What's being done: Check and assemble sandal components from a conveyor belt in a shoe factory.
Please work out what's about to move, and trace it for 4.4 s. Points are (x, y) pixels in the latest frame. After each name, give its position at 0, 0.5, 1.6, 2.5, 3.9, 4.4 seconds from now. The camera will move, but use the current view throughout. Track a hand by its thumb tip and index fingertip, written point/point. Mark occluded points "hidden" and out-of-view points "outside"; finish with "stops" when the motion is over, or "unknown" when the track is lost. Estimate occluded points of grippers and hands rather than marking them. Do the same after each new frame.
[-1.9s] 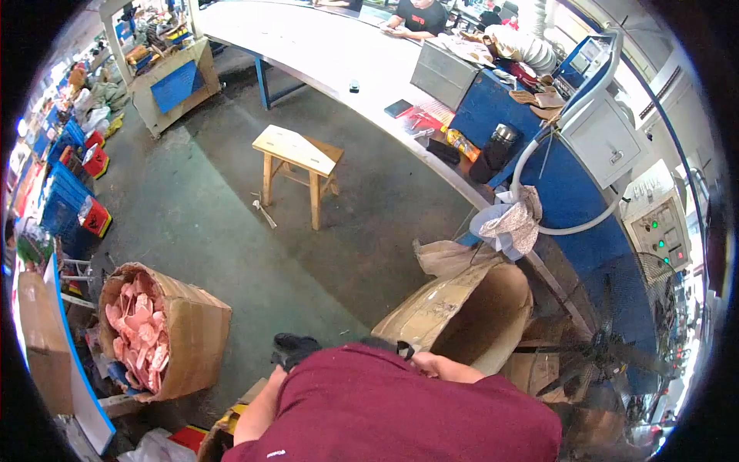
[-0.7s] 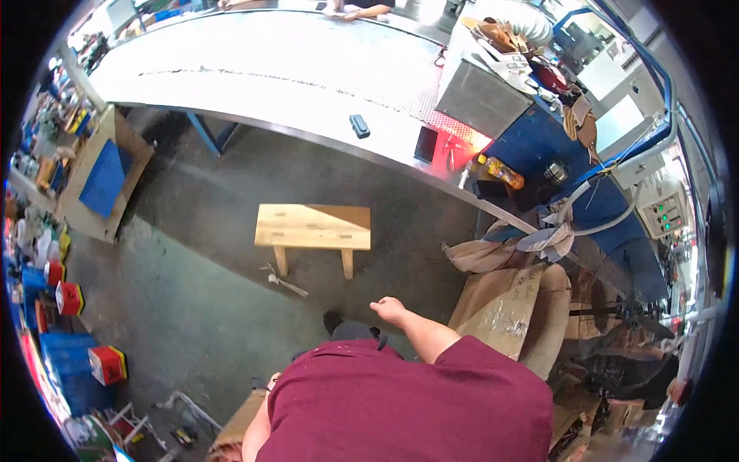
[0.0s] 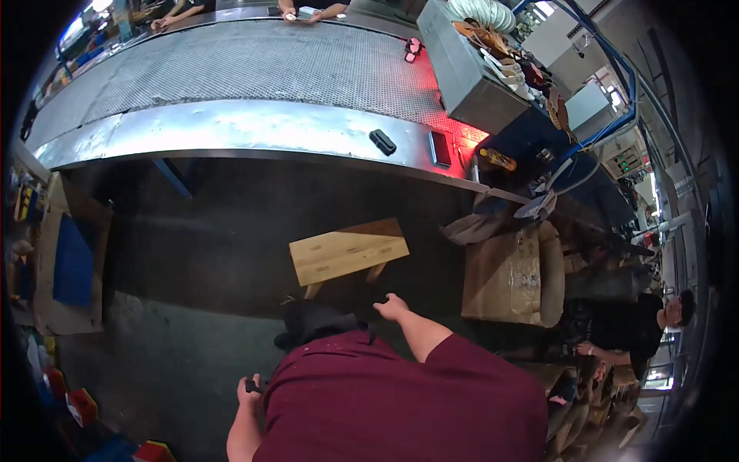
small wooden stool: (349, 252) (350, 254) (354, 244) (347, 204) (447, 143) (447, 143)
small black case: (382, 142) (382, 142) (382, 142) (382, 142) (456, 131) (465, 130)
left hand: (259, 373)/(247, 375) (239, 359)/(232, 360) (243, 155)/(257, 135) (260, 154)/(273, 139) unknown
right hand: (378, 303)/(392, 297) (354, 274)/(376, 269) (310, 260)/(321, 274) (343, 217)/(370, 232) (439, 151)/(452, 145) (438, 125)/(442, 112)

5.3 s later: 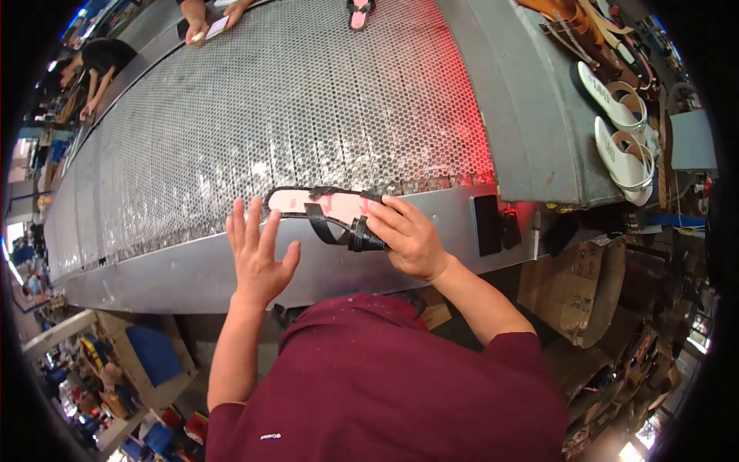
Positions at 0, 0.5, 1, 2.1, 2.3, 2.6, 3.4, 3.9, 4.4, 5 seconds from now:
black buckled sandal upper: (335, 214) (348, 260) (359, 259) (386, 260) (384, 263) (359, 231) (297, 233) (299, 234) (308, 231) (312, 240)
black sole with white strip: hidden hidden hidden hidden hidden (486, 83) (486, 83) (490, 88) (501, 92) (411, 201)
left hand: (289, 242)/(269, 207) (302, 261)/(315, 236) (309, 261)/(324, 236) (359, 260)/(368, 237) (350, 274)/(358, 260) (340, 261)/(339, 248) (302, 245)/(301, 243) (302, 244)/(299, 243) (306, 240)/(305, 238) (315, 239)/(314, 233)
right hand: (390, 235)/(373, 219) (383, 269)/(363, 252) (392, 266)/(366, 254) (404, 253)/(393, 247) (404, 253)/(393, 246) (415, 216)/(413, 197) (486, 115)/(515, 115) (496, 107)/(525, 116) (498, 102)/(519, 106) (427, 218)/(436, 191)

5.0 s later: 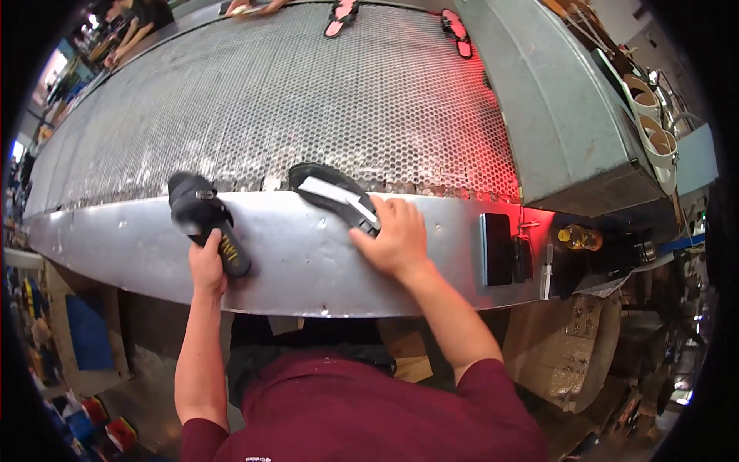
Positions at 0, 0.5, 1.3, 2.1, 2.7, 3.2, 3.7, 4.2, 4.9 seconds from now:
black buckled sandal upper: (208, 222) (326, 235) (382, 251) (366, 261) (368, 260) (376, 260) (385, 261) (393, 262) (396, 258)
black sole with white strip: (337, 199) (278, 258) (321, 266) (323, 240) (357, 256) (369, 258) (379, 258) (389, 261) (395, 259)
left hand: (218, 229)/(221, 223) (336, 262)/(345, 248) (283, 236)/(274, 229) (311, 239)/(314, 185) (337, 236)/(333, 195) (350, 234)/(343, 197) (361, 233)/(354, 200) (377, 235)/(369, 207) (362, 242)/(362, 236)
right hand: (359, 231)/(377, 196) (365, 284)/(344, 257) (390, 278)/(376, 270) (382, 287)/(371, 287) (386, 291)/(377, 290) (392, 289)/(381, 287) (399, 286)/(386, 285) (405, 284)/(393, 285) (414, 280)/(401, 280)

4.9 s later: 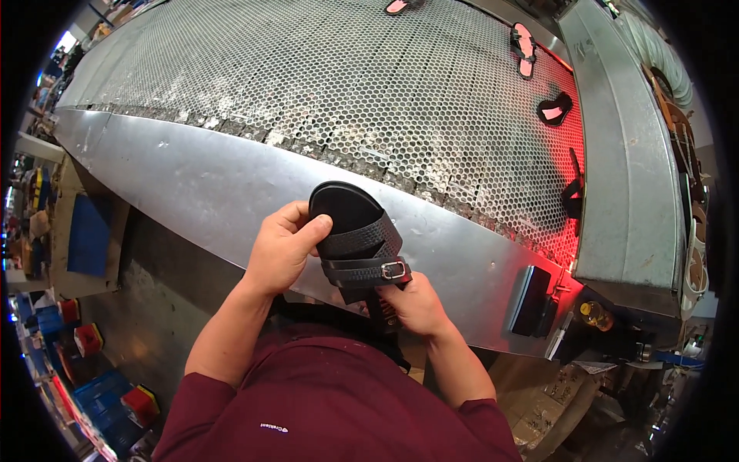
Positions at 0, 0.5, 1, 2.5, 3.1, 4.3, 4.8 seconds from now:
black buckled sandal upper: (360, 251) (365, 260) (353, 287) (382, 280) (392, 282) (413, 289) (423, 290)
black sole with white strip: (357, 251) (361, 260) (360, 276) (381, 281) (391, 284) (413, 290) (422, 292)
left hand: (324, 219)/(330, 214) (326, 219)/(331, 207) (335, 248)/(337, 240) (396, 303)/(422, 274) (404, 305)/(431, 278) (420, 311)/(444, 285) (433, 313)/(455, 284)
right hand: (374, 282)/(362, 277) (379, 289)/(368, 286) (378, 307)/(373, 296) (423, 310)/(438, 283) (428, 312)/(442, 284) (450, 305)/(457, 287) (456, 307)/(469, 288)

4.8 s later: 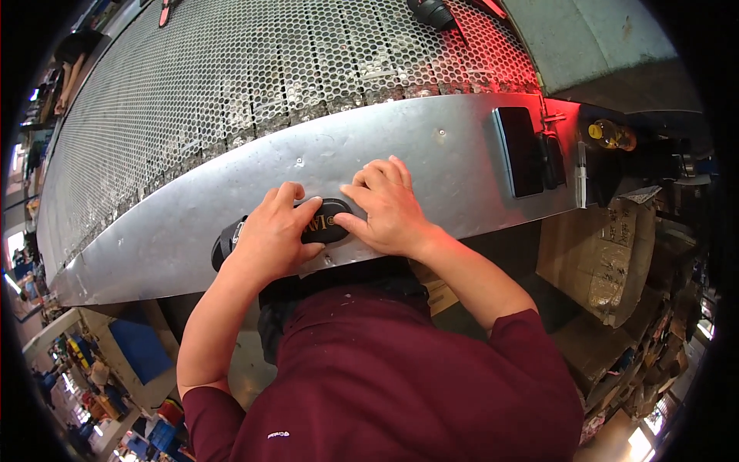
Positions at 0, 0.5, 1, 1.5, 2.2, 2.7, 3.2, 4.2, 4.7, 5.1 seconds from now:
black buckled sandal upper: (279, 232) (321, 215) (342, 247) (356, 211) (380, 199) (393, 203) (410, 194) (420, 170) (311, 63) outside
black sole with white strip: (279, 234) (323, 215) (343, 246) (357, 211) (380, 199) (392, 204) (410, 194) (423, 171) (310, 64) outside
left hand: (315, 246)/(317, 202) (329, 228)/(302, 174) (324, 194)/(321, 165) (344, 211)/(352, 204) (348, 231)/(362, 217) (368, 224)/(369, 223) (377, 225)/(380, 210) (408, 227)/(408, 218) (298, 105)/(309, 101) (309, 93)/(281, 83)
right hand: (341, 225)/(346, 193) (340, 204)/(344, 164) (340, 194)/(331, 168) (357, 168)/(349, 158) (383, 189)/(376, 192) (396, 217)/(386, 212) (414, 200)/(400, 194) (432, 178)/(423, 173) (448, 163)/(428, 155) (452, 104)/(471, 70)

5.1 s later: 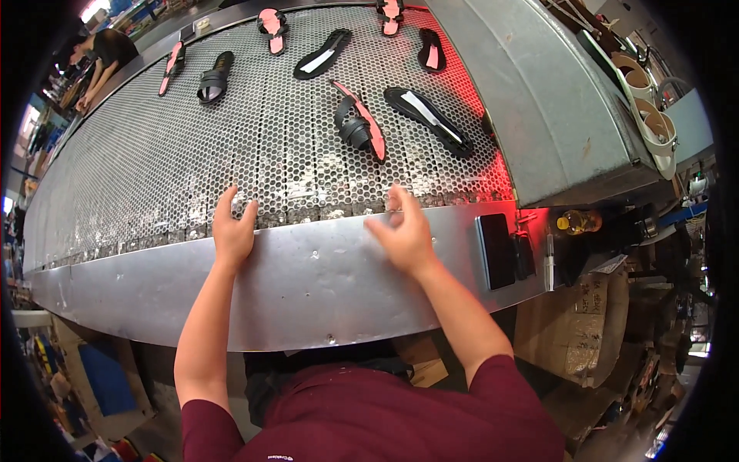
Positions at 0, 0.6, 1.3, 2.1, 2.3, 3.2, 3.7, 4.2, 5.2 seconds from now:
black buckled sandal upper: (358, 122) (328, 215) (346, 272) (276, 246) (272, 249) (408, 237) (399, 267) (404, 277) (419, 275)
black sole with white strip: (428, 119) (428, 119) (428, 119) (416, 123) (388, 186) (347, 257) (343, 256) (371, 264) (406, 273)
left hand: (253, 203)/(234, 189) (277, 235)/(270, 199) (306, 282)/(312, 255) (294, 269)/(293, 262) (291, 269)/(290, 260) (394, 291)/(361, 257) (326, 241)/(307, 229) (355, 258)/(343, 208) (395, 254)/(379, 213)
right hand: (367, 221)/(392, 186) (380, 229)/(365, 207) (388, 266)/(371, 248) (428, 156)/(444, 132) (405, 225)/(418, 193) (421, 262)/(405, 256) (415, 284)/(404, 283) (419, 296)/(410, 295) (429, 292)/(418, 295)

